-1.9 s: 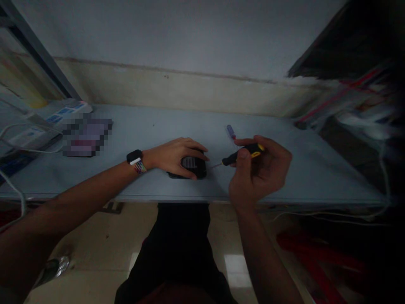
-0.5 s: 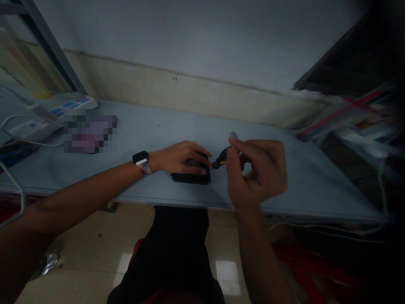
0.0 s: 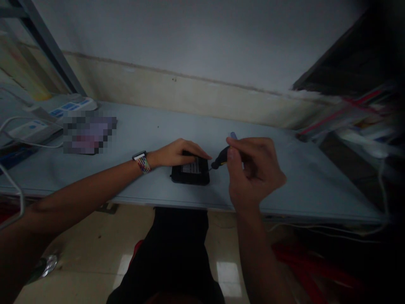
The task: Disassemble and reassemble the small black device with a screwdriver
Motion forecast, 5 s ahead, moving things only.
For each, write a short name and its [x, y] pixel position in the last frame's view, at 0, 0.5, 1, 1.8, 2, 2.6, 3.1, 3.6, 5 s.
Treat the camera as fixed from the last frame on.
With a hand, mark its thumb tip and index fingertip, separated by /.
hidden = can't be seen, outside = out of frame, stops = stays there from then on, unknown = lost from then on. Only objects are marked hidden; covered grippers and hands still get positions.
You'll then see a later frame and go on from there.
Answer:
left hand: [199, 160]/[208, 162] [199, 168]/[210, 165] [197, 172]/[209, 167] stops
right hand: [230, 148]/[226, 141] [230, 146]/[223, 141] [237, 141]/[220, 150] [229, 142]/[219, 142] [231, 140]/[221, 146] [228, 143]/[223, 139] [220, 149]/[231, 144] [233, 140]/[221, 145] [222, 147]/[225, 143]

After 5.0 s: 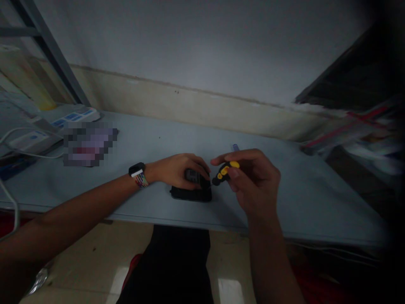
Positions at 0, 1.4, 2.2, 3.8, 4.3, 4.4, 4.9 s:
right hand: [225, 167]/[228, 162] [231, 163]/[218, 151] [230, 163]/[221, 151] [210, 162]/[208, 160] [207, 163]/[205, 160] [207, 163]/[205, 160] [212, 157]/[210, 154]

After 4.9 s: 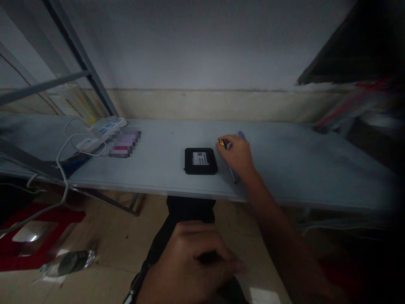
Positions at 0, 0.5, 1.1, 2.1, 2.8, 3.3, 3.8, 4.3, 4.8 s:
small black device with white label: [201, 160] [201, 160] [201, 160] [203, 159] [209, 156] stops
black and yellow screwdriver: [227, 155] [214, 142] [200, 140] [193, 142] [203, 132] stops
left hand: [246, 272]/[229, 267] [198, 228]/[189, 201] [196, 223]/[191, 201] [200, 171]/[202, 148] [205, 171]/[209, 146] [205, 169]/[209, 147] [205, 169]/[209, 142] stops
right hand: [218, 143]/[216, 141] [211, 134]/[211, 125] [193, 137]/[195, 127] [190, 136]/[195, 134] [202, 126]/[207, 126] [207, 123]/[206, 129] [198, 128]/[206, 125] [206, 123]/[201, 131] [198, 128]/[207, 124]

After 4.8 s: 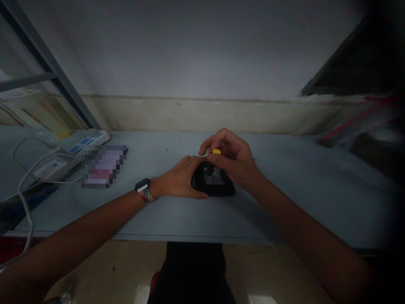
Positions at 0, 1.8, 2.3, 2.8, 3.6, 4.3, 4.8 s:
right hand: [204, 158]/[215, 150] [217, 150]/[204, 150] [209, 166]/[213, 152] [215, 164]/[206, 155] [212, 163]/[202, 150] [214, 158]/[200, 151] [217, 155]/[202, 149]

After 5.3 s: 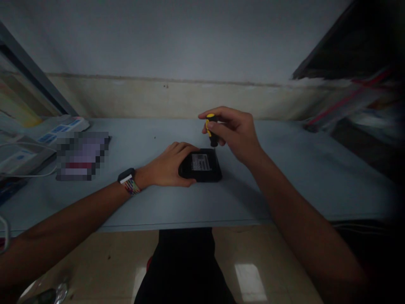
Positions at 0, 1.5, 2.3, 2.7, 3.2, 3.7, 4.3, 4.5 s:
small black device with white label: [200, 165] [194, 161] [193, 166] stops
black and yellow screwdriver: [213, 135] [213, 149] stops
small blue and red screwdriver: hidden [225, 132] [186, 157] [189, 158] [193, 159] [193, 159] [192, 162] [190, 163]
left hand: [194, 183]/[201, 153] [188, 165]/[195, 151] [187, 166]/[192, 155] stops
right hand: [204, 123]/[199, 119] [221, 122]/[218, 113] [183, 157]/[183, 145] [186, 154]/[188, 147] [186, 155]/[189, 153] [185, 156]/[187, 153] [183, 164]/[184, 161] [183, 166]/[182, 164]

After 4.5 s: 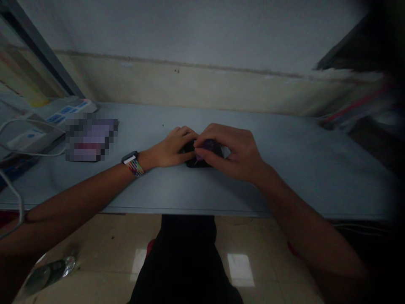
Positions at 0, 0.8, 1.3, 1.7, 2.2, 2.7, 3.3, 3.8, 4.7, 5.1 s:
small blue and red screwdriver: [204, 149] [211, 192] [202, 188] [201, 188] [208, 184] [206, 180] [207, 181] [211, 185] [217, 185] [219, 186]
left hand: [198, 155]/[201, 145] [196, 154]/[203, 142] [195, 153]/[204, 141] [192, 166]/[205, 142] [190, 167]/[206, 144] [190, 167]/[205, 144] [192, 169]/[207, 146] stops
right hand: [196, 152]/[195, 151] [206, 187]/[197, 187] [206, 199]/[195, 197] [203, 202]/[196, 199] [210, 187]/[204, 174] [204, 177]/[200, 172] [204, 178]/[200, 172] [211, 185]/[206, 180] [218, 186]/[211, 178] [219, 186]/[213, 179]

